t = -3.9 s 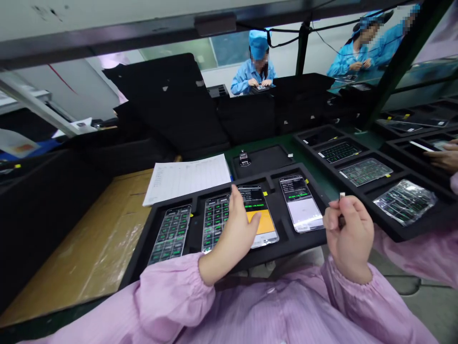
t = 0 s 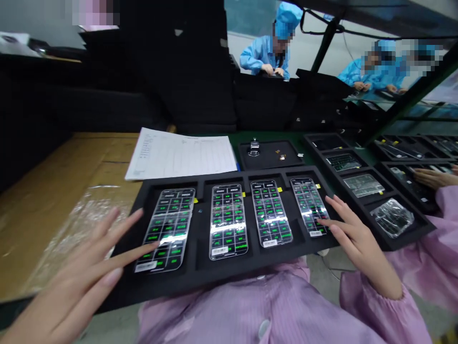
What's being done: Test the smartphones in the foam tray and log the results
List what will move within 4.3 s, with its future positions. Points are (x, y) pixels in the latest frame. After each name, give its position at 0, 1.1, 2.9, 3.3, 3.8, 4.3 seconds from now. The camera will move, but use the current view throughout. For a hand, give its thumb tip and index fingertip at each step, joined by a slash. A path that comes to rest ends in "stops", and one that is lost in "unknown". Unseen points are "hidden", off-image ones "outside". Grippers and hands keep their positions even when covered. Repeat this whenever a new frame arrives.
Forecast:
left hand: (125, 266)/(155, 244) (202, 223)/(213, 199) (187, 214)/(142, 179) (186, 213)/(144, 176) (213, 206)/(180, 165) (243, 208)/(247, 170)
right hand: (331, 228)/(317, 222) (293, 217)/(288, 203) (319, 198)/(319, 199) (284, 213)/(281, 210) stops

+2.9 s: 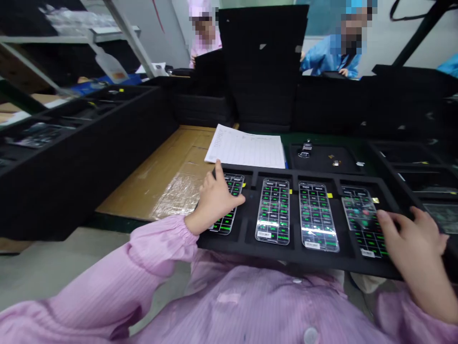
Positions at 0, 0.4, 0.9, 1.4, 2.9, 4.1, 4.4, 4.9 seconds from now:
left hand: (240, 194)/(216, 160) (240, 193)/(218, 157) (263, 192)/(245, 153) (287, 201)/(298, 167) (285, 183)/(292, 159) (217, 213)/(224, 186) (212, 206)/(221, 191) (219, 211)/(230, 198)
right hand: (379, 213)/(377, 216) (331, 218)/(326, 214) (331, 217)/(325, 214) (331, 218)/(325, 213) (328, 218)/(324, 209) (375, 227)/(363, 209) (308, 219)/(296, 207) (290, 223)/(278, 214)

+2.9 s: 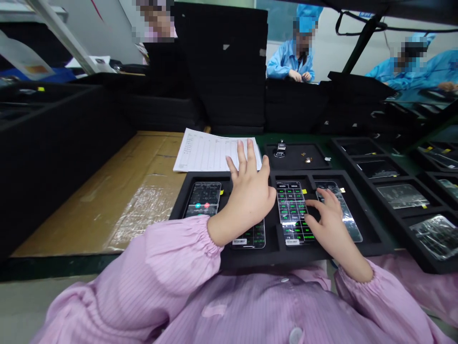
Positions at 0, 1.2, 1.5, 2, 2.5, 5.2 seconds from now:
smartphone with yellow tag: (294, 212) (294, 212) (294, 212) (294, 212) (294, 212) outside
left hand: (264, 187)/(268, 161) (194, 231)/(199, 200) (187, 224)/(196, 205) (196, 227)/(208, 210) (203, 235)/(212, 215) unknown
right hand: (308, 214)/(303, 206) (345, 215)/(335, 201) (290, 219)/(277, 208) (274, 226)/(261, 219) (321, 224)/(310, 217) unknown

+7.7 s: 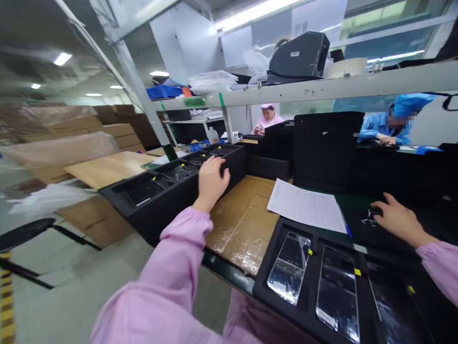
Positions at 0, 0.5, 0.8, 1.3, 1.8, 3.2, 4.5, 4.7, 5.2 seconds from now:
black foam phone tray: (179, 174) (184, 170) (189, 167) (241, 149) (247, 176) stops
left hand: (226, 170)/(225, 162) (260, 159)/(260, 152) (258, 160)/(256, 156) (260, 158)/(252, 160) (297, 243)/(292, 224) (360, 276)/(341, 237) (283, 258)/(289, 241) (290, 266)/(295, 254) (294, 267)/(297, 261)

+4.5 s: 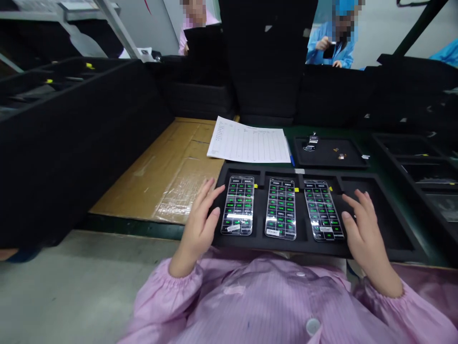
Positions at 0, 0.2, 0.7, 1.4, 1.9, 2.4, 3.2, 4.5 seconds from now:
left hand: (218, 206)/(226, 188) (227, 211)/(235, 197) (233, 210)/(239, 202) (274, 240)/(279, 237) (239, 212)/(254, 190) (217, 229)/(235, 212) (217, 238)/(230, 223) (244, 197)/(230, 178)
right hand: (345, 216)/(341, 199) (334, 218)/(327, 206) (330, 225)/(323, 216) (356, 221)/(341, 212) (359, 221)/(344, 212) (348, 232)/(330, 228) (277, 235)/(268, 222) unknown

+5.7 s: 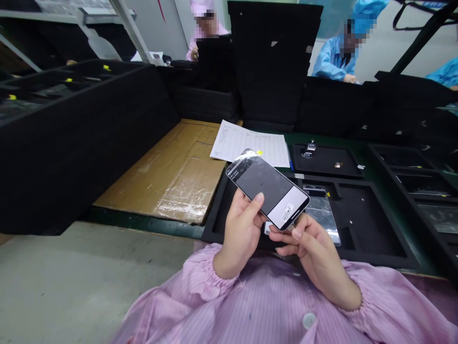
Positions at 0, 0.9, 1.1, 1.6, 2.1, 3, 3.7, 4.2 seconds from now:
smartphone with yellow tag: (267, 188) (237, 201) (241, 202) stops
smartphone with yellow tag: (280, 209) (280, 209) (280, 209) (280, 209) (287, 212) (288, 194) (283, 189) (278, 201)
small metal test plug: hidden hidden (334, 163) (334, 161) (320, 228) (308, 235) hidden hidden
left hand: (266, 193)/(260, 181) (238, 196)/(233, 182) (245, 195)/(244, 181) (285, 206)/(264, 185) (283, 199)/(276, 197) (290, 193)/(282, 186) (290, 191)/(279, 184) (301, 217)/(297, 191)

